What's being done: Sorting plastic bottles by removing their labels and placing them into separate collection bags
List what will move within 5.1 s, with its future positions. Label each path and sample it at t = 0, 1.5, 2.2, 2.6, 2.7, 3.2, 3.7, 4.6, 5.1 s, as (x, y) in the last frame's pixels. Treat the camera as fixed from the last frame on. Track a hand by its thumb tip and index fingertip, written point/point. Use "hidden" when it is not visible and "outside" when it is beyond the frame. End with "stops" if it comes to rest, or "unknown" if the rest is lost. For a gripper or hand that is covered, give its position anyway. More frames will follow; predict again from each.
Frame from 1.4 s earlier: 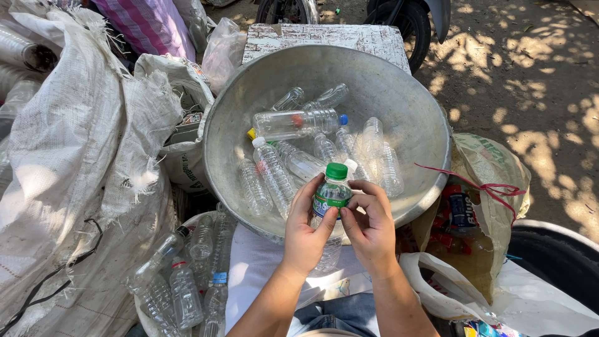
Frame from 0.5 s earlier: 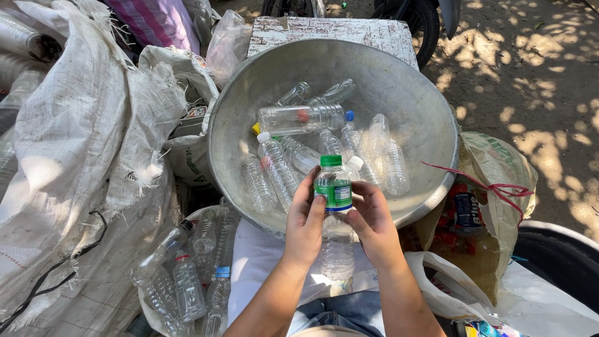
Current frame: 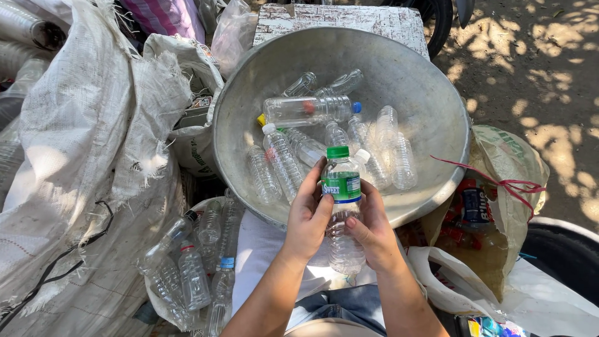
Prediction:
left hand: (331, 197)/(321, 160) (347, 203)/(324, 162) (336, 208)/(327, 165) (339, 203)/(321, 177) (347, 203)/(330, 186) (347, 201)/(333, 190) (346, 198)/(337, 203) (343, 197)/(327, 188) (334, 194)/(332, 190)
right hand: (347, 221)/(353, 179) (332, 228)/(357, 183) (323, 226)/(359, 186) (326, 223)/(367, 181) (327, 223)/(368, 181) (328, 220)/(369, 181) (326, 215)/(366, 180) (321, 214)/(364, 179) (321, 212)/(365, 182)

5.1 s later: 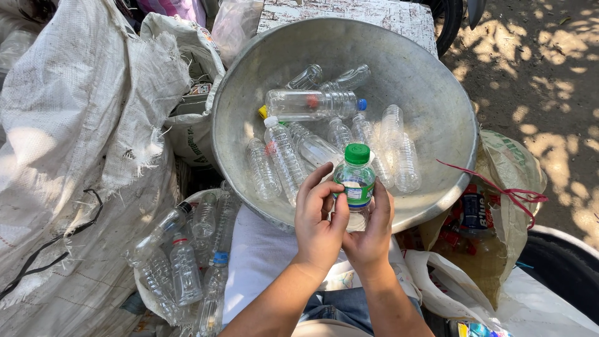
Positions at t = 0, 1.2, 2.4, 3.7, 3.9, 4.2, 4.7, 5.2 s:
left hand: (343, 195)/(341, 190) (361, 203)/(358, 200) (341, 182)/(340, 186) (354, 183)/(349, 180) (355, 182)/(350, 183) (360, 190)/(349, 186) (352, 183)/(348, 181) (341, 181)/(342, 184)
right hand: (326, 212)/(374, 183) (338, 207)/(371, 183) (330, 212)/(378, 183) (339, 215)/(383, 179) stops

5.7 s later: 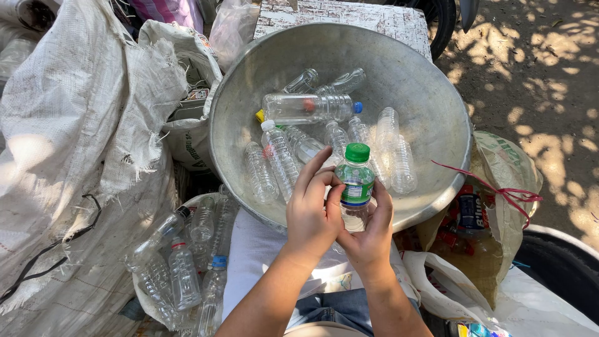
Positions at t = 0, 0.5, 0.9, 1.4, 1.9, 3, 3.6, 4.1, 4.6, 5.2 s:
clear plastic bottle with green cap: (353, 207) (353, 207) (343, 205) (340, 207) (345, 210) (339, 202) (343, 206) (337, 206) (343, 192) (339, 185)
green and blue bottle label: (355, 187) (354, 187) (349, 185) (342, 182) (347, 183) (340, 183) (344, 187) (338, 184) (343, 174) (342, 167)
left hand: (341, 178)/(338, 183) (347, 188)/(342, 194) (338, 193)/(330, 164) (344, 190)/(329, 155) (344, 189)/(331, 161) (348, 195)/(318, 167) (343, 195)/(323, 169) (334, 192)/(314, 166) (346, 187)/(321, 159) (337, 177)/(321, 152)
right hand: (329, 213)/(373, 181) (331, 215)/(375, 179) (338, 218)/(366, 177) (356, 182)/(354, 165) (363, 178)/(360, 180) (356, 186)/(361, 186) (363, 189)/(363, 192) (363, 190)/(365, 189) (356, 181)/(361, 181) (359, 177)/(359, 175)

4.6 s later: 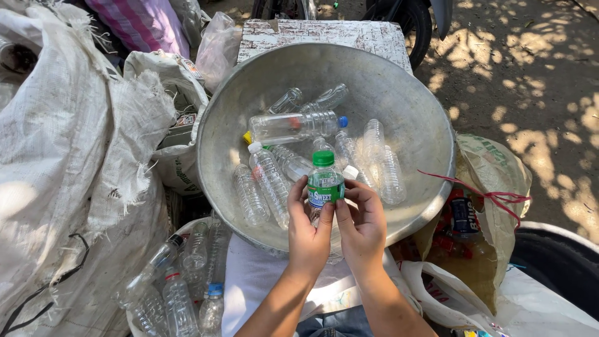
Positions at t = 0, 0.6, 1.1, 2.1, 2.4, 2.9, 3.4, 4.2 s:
green and blue bottle label: (327, 192) (326, 185) (336, 184) (332, 183) (331, 181) (331, 185) (340, 185) (345, 184)
left hand: (329, 205)/(304, 178) (322, 195)/(305, 171) (307, 190)/(304, 171) (319, 201)/(307, 182) (302, 195)/(304, 181) (314, 210)/(308, 181) (319, 206)/(300, 182) (317, 206)/(298, 178)
right hand: (339, 199)/(344, 197) (343, 193)/(343, 191) (357, 193)/(356, 189) (338, 204)/(342, 181) (341, 204)/(348, 179) (334, 202)/(346, 173) (347, 193)/(356, 180) (326, 208)/(346, 173)

